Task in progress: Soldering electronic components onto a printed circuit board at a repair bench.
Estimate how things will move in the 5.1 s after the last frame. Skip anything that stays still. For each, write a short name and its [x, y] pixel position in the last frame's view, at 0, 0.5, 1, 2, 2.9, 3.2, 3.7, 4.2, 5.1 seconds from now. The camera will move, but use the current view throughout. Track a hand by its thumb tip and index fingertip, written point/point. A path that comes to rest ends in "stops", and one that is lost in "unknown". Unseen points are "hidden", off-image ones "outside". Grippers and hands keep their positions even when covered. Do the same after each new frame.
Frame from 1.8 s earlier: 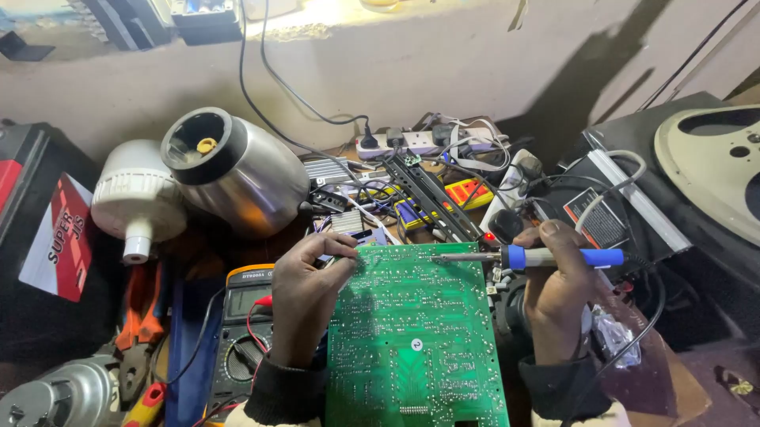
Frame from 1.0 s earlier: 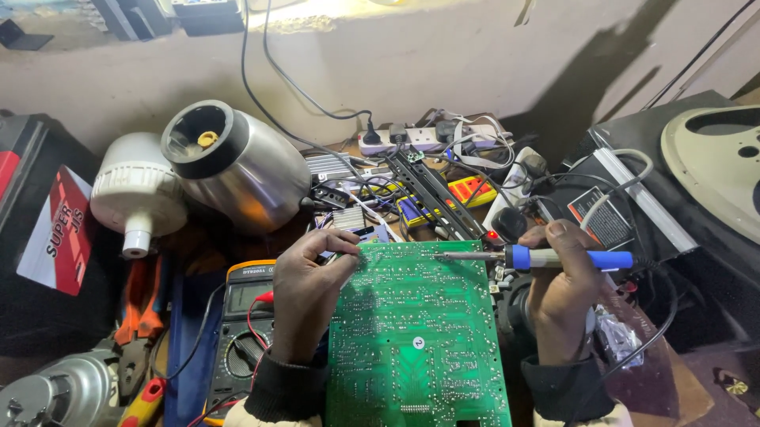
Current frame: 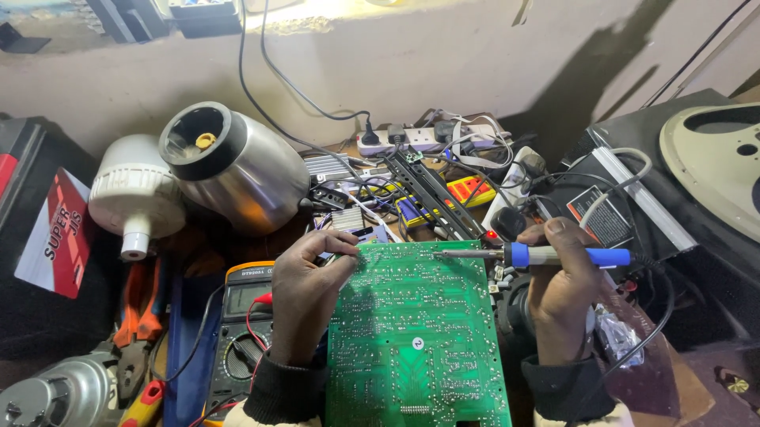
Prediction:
right hand: [552, 226]/[542, 247] [551, 226]/[541, 247] [550, 227]/[541, 250] [559, 226]/[548, 243] [554, 223]/[550, 224] [556, 223]/[542, 234] [557, 223]/[550, 228] stops

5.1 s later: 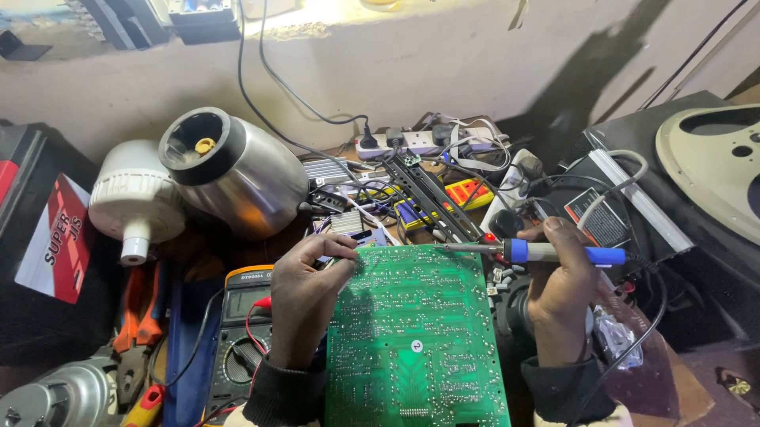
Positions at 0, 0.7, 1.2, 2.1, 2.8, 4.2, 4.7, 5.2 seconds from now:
blue-handled soldering iron: [531, 251] [515, 250] [512, 251] [513, 251] [512, 251] [514, 252] stops
right hand: [552, 223]/[542, 230] [536, 221]/[519, 231] [531, 222]/[513, 233] [532, 224]/[517, 230] [530, 224]/[512, 232] [534, 225]/[524, 229] [533, 226]/[521, 232] [540, 226]/[528, 236]

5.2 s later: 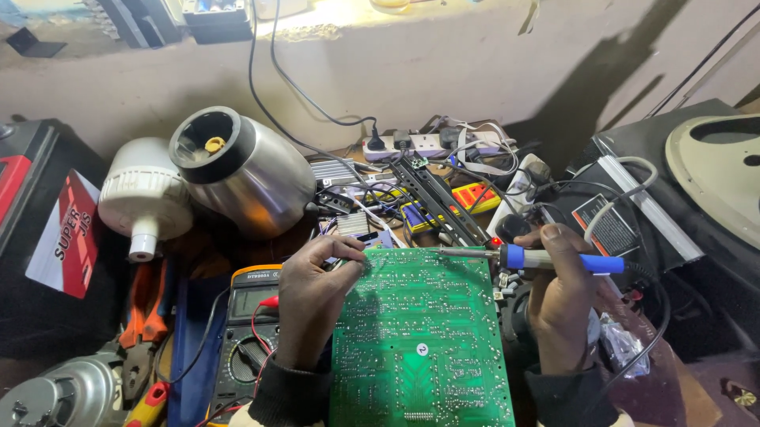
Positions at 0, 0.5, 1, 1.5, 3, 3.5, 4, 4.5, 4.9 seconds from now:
right hand: [548, 231]/[536, 241] [544, 232]/[541, 228] [544, 233]/[540, 230] [544, 232]/[535, 235] [541, 231]/[530, 237] [537, 235]/[516, 245] [538, 235]/[513, 247] [538, 234]/[515, 247] [544, 235]/[539, 234]

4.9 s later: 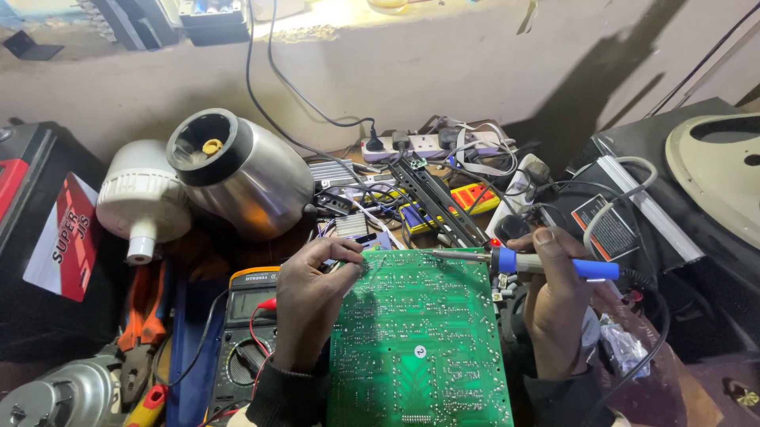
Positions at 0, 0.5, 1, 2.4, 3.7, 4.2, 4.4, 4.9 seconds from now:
blue-handled soldering iron: [521, 263] [514, 265] [506, 212] [516, 240] stops
left hand: [358, 268]/[363, 267] [355, 269]/[362, 267] [357, 267]/[362, 269] [388, 257]/[398, 257] stops
right hand: [543, 235]/[538, 235] [534, 236]/[512, 244] [541, 192]/[492, 195] [526, 244]/[519, 236] stops

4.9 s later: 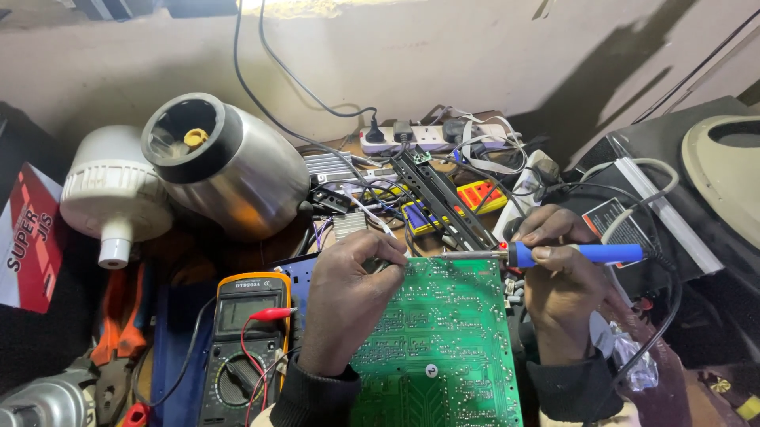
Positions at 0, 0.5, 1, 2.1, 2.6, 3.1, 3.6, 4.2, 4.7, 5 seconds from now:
left hand: [395, 270]/[405, 271] [393, 273]/[405, 271] [392, 272]/[405, 268] [393, 272]/[406, 270] [393, 273]/[405, 271] [393, 271]/[405, 271] [392, 272]/[404, 270] [384, 264]/[391, 264] stops

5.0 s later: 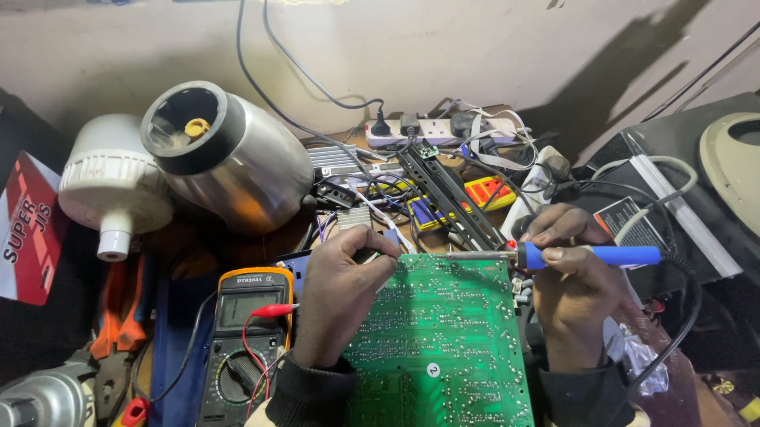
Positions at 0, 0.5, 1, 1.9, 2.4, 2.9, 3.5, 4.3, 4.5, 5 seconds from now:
thin solder wire: [405, 257] [407, 260] [417, 263] stops

